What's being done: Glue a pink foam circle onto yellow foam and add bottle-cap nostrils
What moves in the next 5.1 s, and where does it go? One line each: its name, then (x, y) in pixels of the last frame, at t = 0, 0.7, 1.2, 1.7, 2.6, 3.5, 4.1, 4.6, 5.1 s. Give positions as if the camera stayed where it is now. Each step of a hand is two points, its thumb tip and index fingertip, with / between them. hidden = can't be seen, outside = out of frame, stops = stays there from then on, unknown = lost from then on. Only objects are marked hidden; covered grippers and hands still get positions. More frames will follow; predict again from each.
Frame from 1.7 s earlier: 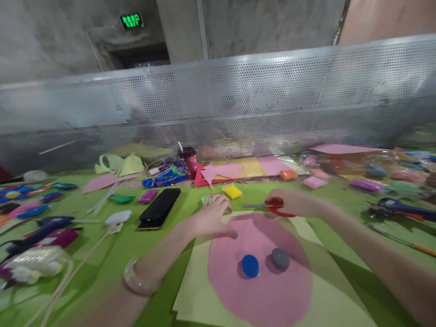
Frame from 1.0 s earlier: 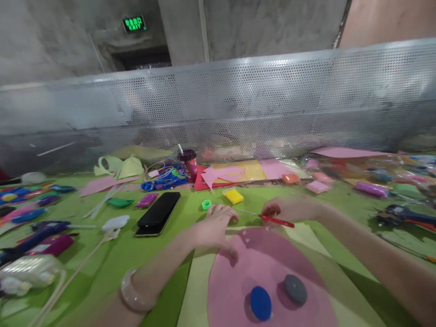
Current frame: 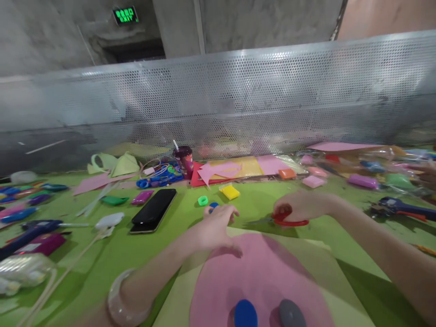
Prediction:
red-handled scissors: (275, 218) (279, 228) (276, 226) (275, 226) (274, 225) (273, 225) (273, 224) (274, 225) (279, 221)
pale yellow foam sheet: (262, 300) (268, 308) (268, 309) (268, 310) (268, 311) stops
pink foam circle: (259, 297) (271, 308) (271, 308) (272, 310) (271, 310) (271, 312) stops
left hand: (243, 257)/(236, 220) (249, 271)/(239, 240) (251, 275)/(242, 235) (251, 277)/(241, 237) (251, 275)/(243, 237) (251, 275)/(243, 239) (250, 275)/(243, 239) (251, 276)/(242, 238) (250, 276)/(242, 233)
right hand: (286, 221)/(282, 223) (290, 232)/(282, 229) (287, 227)/(277, 226) (286, 228)/(275, 228) (288, 224)/(277, 229) (287, 222)/(274, 227) (288, 223)/(275, 226) (287, 223)/(275, 227) (290, 225)/(281, 221)

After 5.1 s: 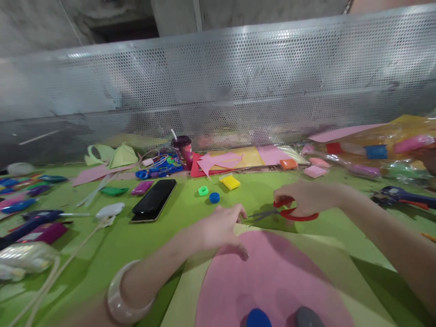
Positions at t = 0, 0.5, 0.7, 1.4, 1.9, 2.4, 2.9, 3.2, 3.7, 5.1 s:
red-handled scissors: (281, 210) (279, 202) (272, 193) (261, 188) (257, 190) (266, 196) (301, 232) (295, 232) stops
pale yellow foam sheet: (266, 295) (267, 296) (266, 294) (268, 286) (264, 275) (216, 279) (217, 286) (216, 284) (216, 285) (217, 289)
pink foam circle: (268, 294) (269, 295) (267, 291) (271, 283) (262, 275) (214, 283) (219, 305) stops
large blue bottle cap: (258, 320) (258, 320) (258, 320) (263, 309) (250, 291) (194, 265) (194, 283) stops
gray bottle cap: (309, 318) (309, 318) (309, 318) (311, 305) (293, 289) (208, 310) hidden hidden hidden hidden
left hand: (251, 262)/(243, 222) (249, 228)/(248, 230) (247, 226)/(245, 230) (238, 199)/(234, 211) (225, 221)/(227, 216) (237, 217)/(239, 220) (266, 248)/(266, 241) (263, 238)/(266, 242) (266, 241)/(273, 234) (262, 237)/(277, 227)
right hand: (292, 214)/(282, 210) (284, 205)/(285, 204) (274, 199)/(277, 195) (251, 188)/(256, 189) (251, 195)/(256, 189) (269, 203)/(270, 200) (318, 247)/(314, 236) (312, 240)/(304, 229) (312, 239)/(311, 230) (308, 240)/(307, 231)

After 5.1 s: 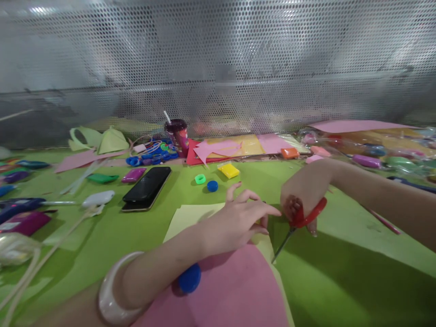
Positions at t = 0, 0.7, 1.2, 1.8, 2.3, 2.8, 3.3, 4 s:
left hand: (263, 228)/(280, 218) (265, 230)/(280, 219) (261, 226)/(279, 217) (256, 223)/(278, 218) (264, 228)/(278, 219) (264, 231)/(280, 220) (260, 228)/(280, 220) (262, 231)/(279, 220)
right hand: (313, 231)/(312, 223) (319, 243)/(312, 222) (319, 245)/(312, 218) (321, 246)/(311, 222) (324, 248)/(309, 222) (322, 245)/(302, 222) stops

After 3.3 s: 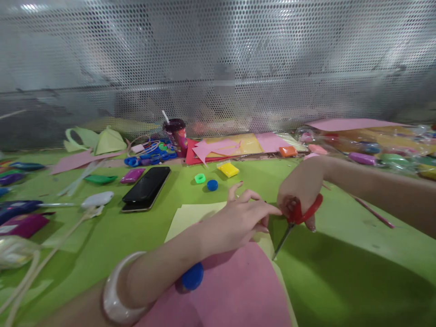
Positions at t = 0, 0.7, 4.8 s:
pale yellow foam sheet: (217, 279) (217, 279) (234, 260)
pink foam circle: (219, 296) (219, 296) (231, 254)
large blue bottle cap: (192, 276) (192, 276) (224, 259)
right hand: (322, 240)/(303, 219) (323, 240)/(302, 220) (278, 201)/(278, 209)

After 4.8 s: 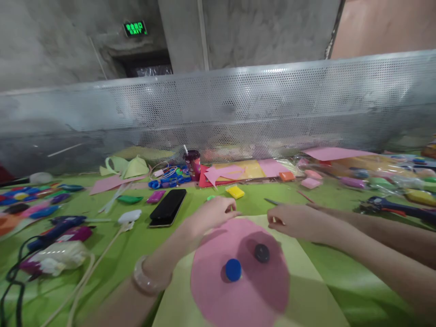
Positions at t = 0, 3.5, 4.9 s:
pale yellow foam sheet: (242, 275) (245, 267) (245, 267)
small blue bottle cap: hidden (225, 206) (237, 196)
green clay packet: (129, 199) (162, 169) hidden
right hand: (276, 218)/(276, 226) (267, 198)/(256, 196) (260, 203)/(255, 196)

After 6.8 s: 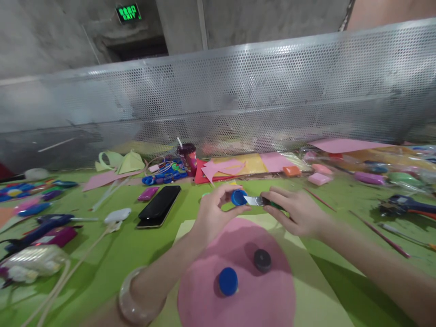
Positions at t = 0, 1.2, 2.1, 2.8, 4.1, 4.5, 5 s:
small blue bottle cap: (238, 197) (238, 199) (240, 200) (244, 202) (244, 202) (245, 203) (247, 205)
left hand: (250, 208)/(240, 190) (251, 208)/(233, 195) (253, 210)/(237, 197) (256, 216)/(241, 199) (256, 215)/(241, 198) (256, 216)/(240, 199) (256, 219)/(241, 201)

